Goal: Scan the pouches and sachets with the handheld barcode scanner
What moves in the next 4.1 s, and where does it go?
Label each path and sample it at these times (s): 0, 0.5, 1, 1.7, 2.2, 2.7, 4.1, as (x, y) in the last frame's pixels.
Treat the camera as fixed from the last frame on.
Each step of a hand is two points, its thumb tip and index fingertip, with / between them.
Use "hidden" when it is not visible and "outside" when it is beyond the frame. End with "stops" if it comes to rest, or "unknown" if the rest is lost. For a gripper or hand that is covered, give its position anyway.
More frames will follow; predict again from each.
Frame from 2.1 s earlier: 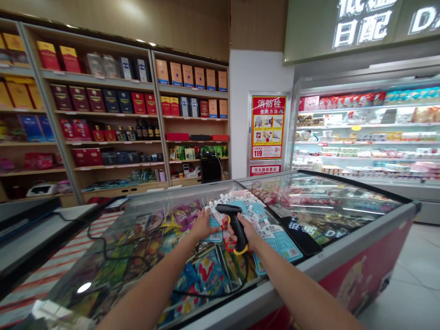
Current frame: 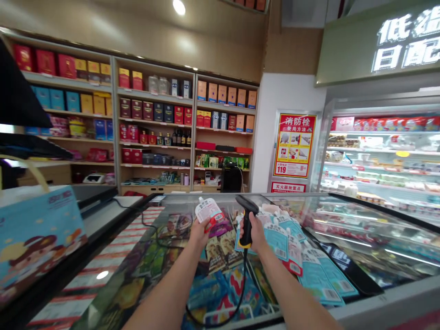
black and yellow barcode scanner: (247, 219) (266, 253) (263, 255) (260, 256) (242, 242) hidden (258, 215)
red and white spouted pouch: (208, 213) (231, 221) (226, 218) (224, 220) (214, 218) hidden (110, 242)
left hand: (211, 219)/(207, 212) (236, 231)/(228, 218) (229, 230)/(222, 219) (228, 230)/(220, 218) (214, 222)/(211, 217) unknown
right hand: (249, 212)/(244, 219) (263, 237)/(260, 249) (259, 243)/(255, 251) (257, 240)/(253, 251) (238, 230)/(237, 244) unknown

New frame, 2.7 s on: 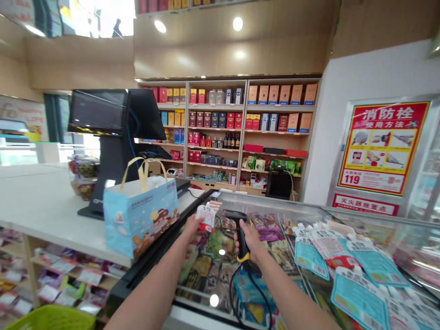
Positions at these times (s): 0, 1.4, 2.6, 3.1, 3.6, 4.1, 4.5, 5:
black and yellow barcode scanner: hidden (324, 228) (305, 246) (304, 246) (270, 239) (239, 238) (266, 235) (322, 238)
blue and white spouted pouch: (311, 256) hidden (269, 215) (269, 218) (228, 217) (201, 222) (207, 220) (197, 220)

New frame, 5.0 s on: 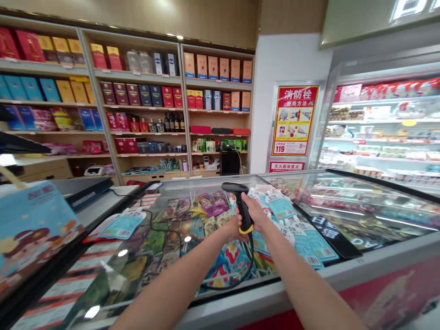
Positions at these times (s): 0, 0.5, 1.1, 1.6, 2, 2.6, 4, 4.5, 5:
black and yellow barcode scanner: (241, 205) (250, 198) (241, 212) (239, 218) (239, 217) (222, 216) hidden hidden (278, 238)
blue and white spouted pouch: (261, 240) (233, 216) (212, 198) (210, 199) (210, 200) (157, 209) (129, 228) stops
right hand: (239, 191)/(233, 201) (253, 187)/(242, 194) (236, 205)/(238, 212) (233, 210)/(237, 218) (234, 210)/(237, 217) (218, 205)/(217, 221) unknown

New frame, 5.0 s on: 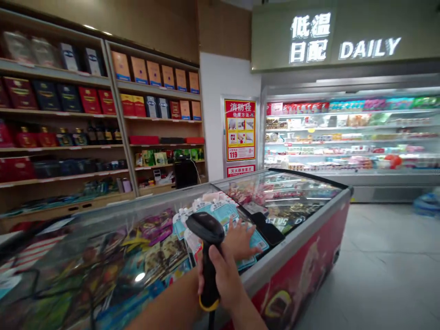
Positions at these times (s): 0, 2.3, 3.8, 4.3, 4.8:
black and yellow barcode scanner: (208, 255) (179, 224) (161, 255) (112, 270) outside
red and white spouted pouch: hidden (138, 233) (128, 234) (56, 262) outside
left hand: (256, 249)/(254, 232) (139, 236)/(137, 229) (119, 238)/(120, 236) (36, 267)/(36, 266) outside
right hand: (210, 244)/(204, 250) (177, 213)/(178, 222) (153, 247)/(156, 255) (100, 256)/(101, 269) outside

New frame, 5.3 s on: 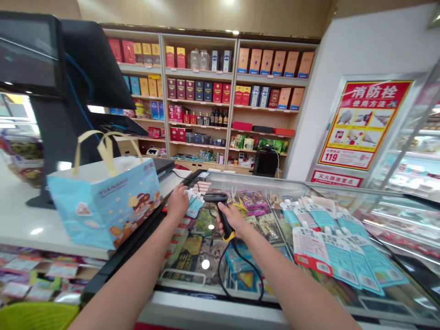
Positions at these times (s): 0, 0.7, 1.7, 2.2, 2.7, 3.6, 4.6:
black and yellow barcode scanner: (222, 213) (304, 211) (302, 223) (301, 224) (279, 224) (220, 214) (321, 222)
red and white spouted pouch: (188, 195) (178, 198) stops
red and white spouted pouch: (311, 250) (316, 258) (264, 196) (264, 197) (250, 197) (199, 205) (205, 205)
left hand: (188, 195)/(191, 191) (302, 245)/(294, 236) (256, 195)/(255, 196) (256, 196)/(256, 196) (241, 196)/(242, 195) (183, 198)/(186, 196) (321, 257)/(315, 240)
right hand: (217, 202)/(218, 210) (302, 199)/(297, 207) (292, 213)/(297, 223) (291, 214)/(295, 223) (271, 211)/(274, 222) (213, 205)/(215, 212) (315, 208)/(313, 218)

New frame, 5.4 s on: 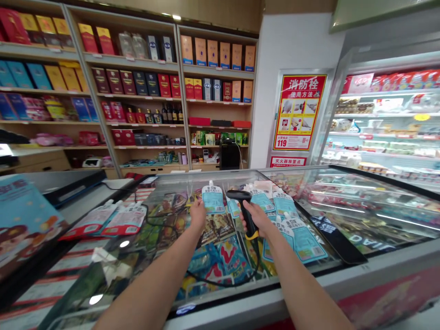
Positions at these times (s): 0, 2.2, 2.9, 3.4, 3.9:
black and yellow barcode scanner: (245, 212) (146, 229) (199, 215) (256, 212) (262, 210)
right hand: (241, 200)/(240, 206) (138, 218)/(142, 227) (194, 203)/(196, 216) (250, 199)/(249, 206) (258, 196)/(254, 205)

